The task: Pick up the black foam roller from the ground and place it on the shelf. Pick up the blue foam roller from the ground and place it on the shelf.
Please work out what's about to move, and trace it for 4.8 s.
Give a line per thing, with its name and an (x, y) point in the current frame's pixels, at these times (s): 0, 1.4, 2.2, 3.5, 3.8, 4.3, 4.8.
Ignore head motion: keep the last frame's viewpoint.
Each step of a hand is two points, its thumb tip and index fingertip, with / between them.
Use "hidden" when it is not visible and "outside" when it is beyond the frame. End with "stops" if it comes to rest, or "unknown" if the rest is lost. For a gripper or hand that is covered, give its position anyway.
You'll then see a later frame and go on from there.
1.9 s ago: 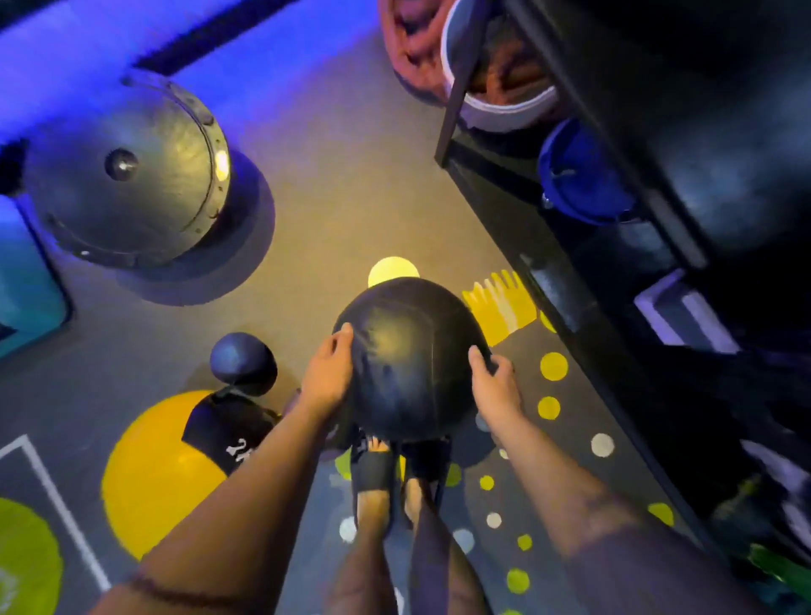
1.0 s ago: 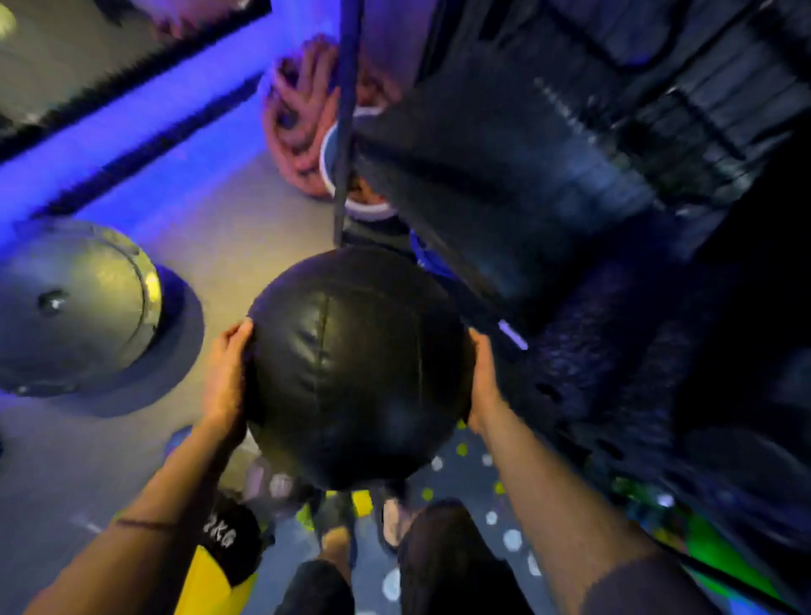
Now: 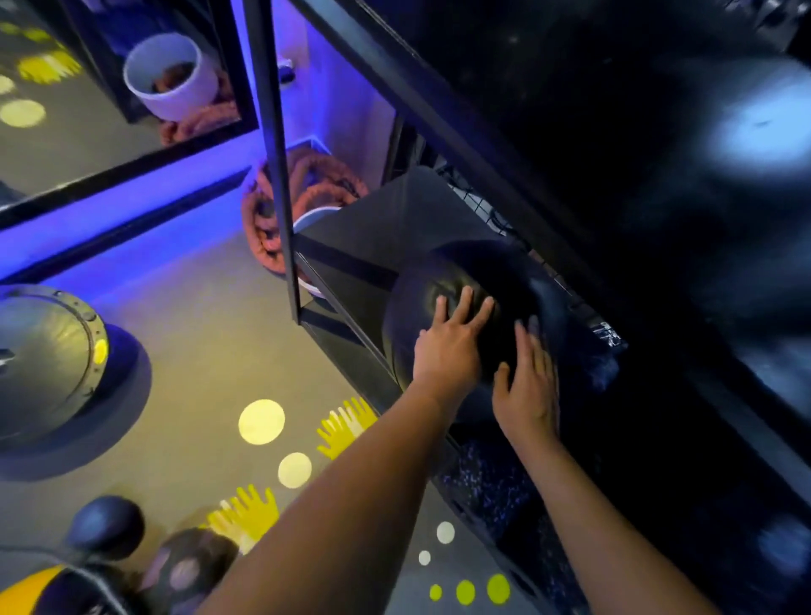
yellow and black medicine ball: (57, 599) (57, 599) outside (261, 262) (323, 198) (374, 208) (366, 221)
left hand: (483, 352)/(488, 296) outside outside (167, 294)/(201, 312) (310, 242)/(334, 274) (292, 276)/(295, 272) outside
right hand: (507, 368)/(524, 325) outside/(103, 583) (34, 574)/(86, 560) (269, 210)/(274, 198) (367, 149)/(368, 142) (409, 259)/(408, 245) (134, 390)/(161, 387)

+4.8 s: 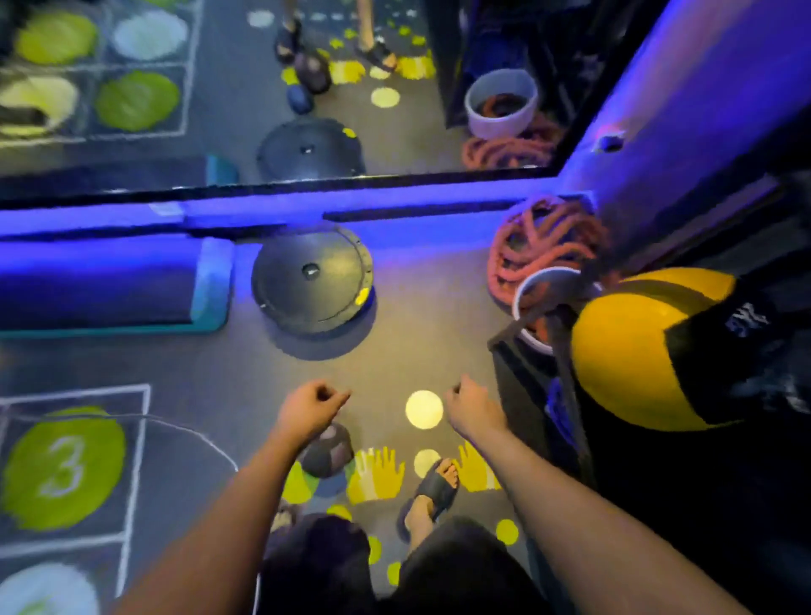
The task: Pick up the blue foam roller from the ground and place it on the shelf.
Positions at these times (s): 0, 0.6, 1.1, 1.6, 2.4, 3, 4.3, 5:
purple and black medicine ball: (326, 450) (326, 450) (324, 462) (271, 478) (453, 204) outside outside hidden
left hand: (348, 397)/(334, 416) (194, 444)/(199, 447) (300, 433)/(294, 444) (241, 460)/(244, 460) (398, 151)/(405, 88) outside (615, 180)/(628, 188) (132, 359)/(137, 364)
right hand: (451, 395)/(459, 397) (255, 448)/(294, 440) (311, 419)/(331, 437) (272, 428)/(282, 444) (521, 122)/(488, 182) unknown

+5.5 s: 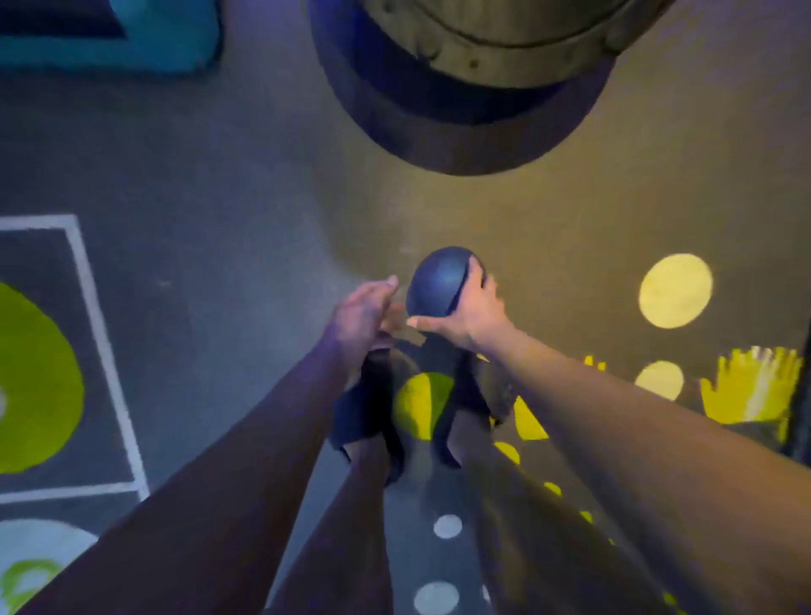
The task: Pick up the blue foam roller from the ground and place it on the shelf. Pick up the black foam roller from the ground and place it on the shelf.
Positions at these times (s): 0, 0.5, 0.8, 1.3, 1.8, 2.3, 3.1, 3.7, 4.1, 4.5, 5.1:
small blue ball: (445, 287) (615, 392) hidden hidden hidden hidden hidden hidden hidden hidden hidden
left hand: (392, 283)/(401, 295) (487, 390)/(480, 355) unknown
right hand: (406, 318)/(477, 262) (637, 493)/(679, 315) unknown

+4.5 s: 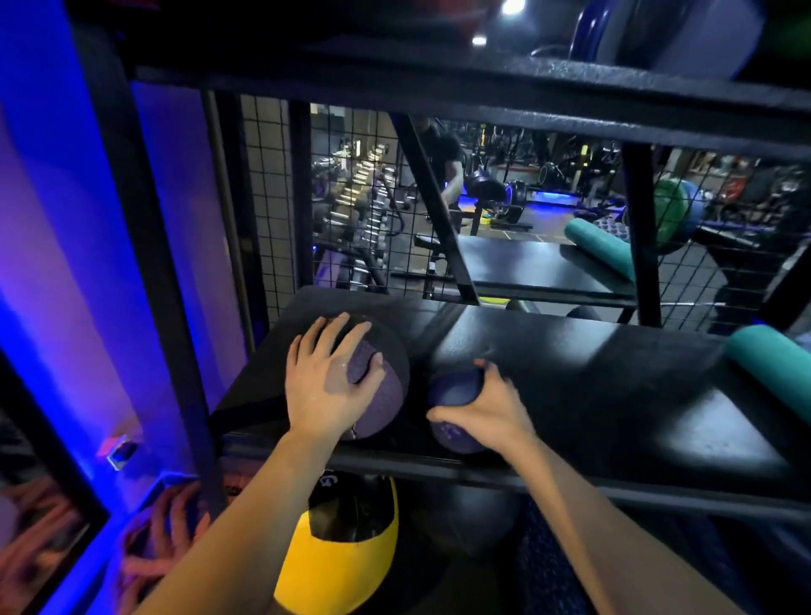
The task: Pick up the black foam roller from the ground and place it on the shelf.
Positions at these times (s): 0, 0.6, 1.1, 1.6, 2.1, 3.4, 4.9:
purple and black medicine ball: (351, 378) (344, 380) (351, 378) (409, 401) hidden hidden hidden
small blue ball: (461, 408) (434, 406) (438, 410) (438, 410) hidden hidden hidden
smooth teal foam roller: (776, 368) (776, 368) (776, 368) (776, 368) (776, 368) outside outside
lilac knobby foam roller: outside outside outside outside outside outside (706, 410)
left hand: (374, 355)/(364, 327) (359, 351)/(350, 323) (380, 338)/(374, 303) (677, 444)/(677, 424) outside outside outside
right hand: (427, 416)/(475, 365) (396, 409)/(448, 366) (499, 380)/(510, 374) (735, 464)/(733, 451) outside outside outside

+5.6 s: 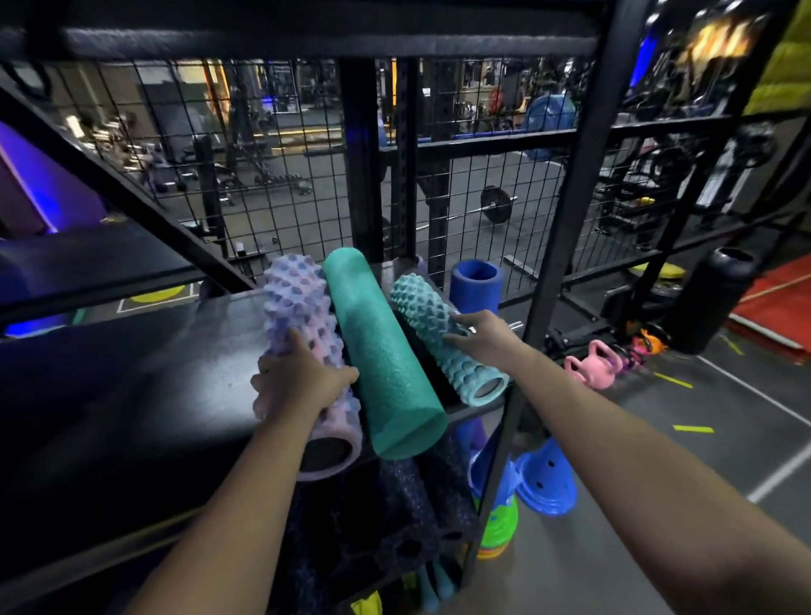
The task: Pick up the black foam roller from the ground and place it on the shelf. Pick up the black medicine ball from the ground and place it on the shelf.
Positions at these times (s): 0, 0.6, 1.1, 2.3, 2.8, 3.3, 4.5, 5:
smooth teal foam roller: (383, 353) (372, 351) (382, 332) (402, 323) (412, 331) (412, 331) hidden hidden
lilac knobby foam roller: (308, 361) (303, 362) (304, 364) (345, 337) (356, 343) (368, 354) hidden hidden
blue-speckled black foam roller: hidden hidden (404, 503) (404, 503) (404, 503) (404, 503) (392, 471) (338, 493)
blue-speckled black foam roller: hidden hidden (457, 491) (457, 491) (457, 491) (457, 491) (439, 460) (411, 463)
left hand: (358, 371)/(287, 326) (347, 368)/(277, 326) (342, 368)/(272, 330) (382, 336)/(318, 309) (376, 344)/(324, 321) (421, 507)/(415, 487) (382, 550)/(378, 502) (335, 570)/(326, 524)
right hand: (445, 335)/(453, 314) (376, 477)/(376, 378) (415, 437)/(421, 364) (411, 416)/(444, 354) (482, 421)/(516, 364) (499, 510)/(505, 488) (455, 512)/(447, 534) (430, 517)/(433, 527)

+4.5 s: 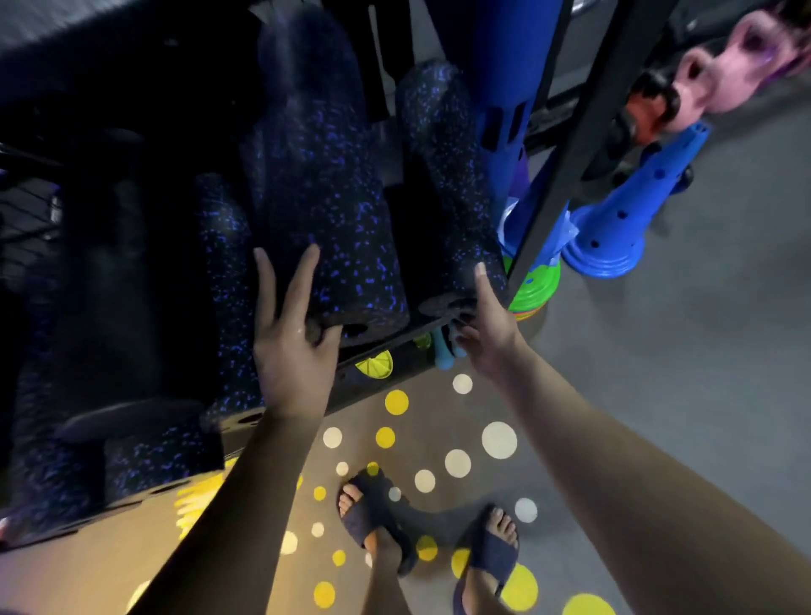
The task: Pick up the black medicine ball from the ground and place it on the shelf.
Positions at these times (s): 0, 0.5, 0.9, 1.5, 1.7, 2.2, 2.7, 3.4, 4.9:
blue-speckled black foam roller: (329, 190) (225, 236) (259, 215) (341, 158) (309, 166) (194, 209) (186, 229) (196, 224) (337, 186)
blue-speckled black foam roller: (450, 190) (404, 202) (413, 199) (432, 204) (414, 204) stops
blue-speckled black foam roller: hidden (307, 220) (307, 220) (307, 220) (307, 220) (307, 220) (286, 221) (295, 238) (300, 273)
left hand: (330, 324)/(304, 250) (254, 353)/(211, 288) (292, 331)/(243, 259) (357, 285)/(327, 196) (331, 290)/(295, 204) (241, 324)/(187, 250) (231, 345)/(191, 272) (233, 341)/(191, 271) (300, 353)/(281, 304)
right hand: (470, 268)/(455, 299) (429, 277)/(436, 290) (455, 262)/(457, 284) (452, 265)/(447, 284) (447, 273)/(442, 292) (397, 310)/(379, 349) (332, 298)/(334, 322) (365, 328)/(358, 334) (445, 331)/(431, 361)

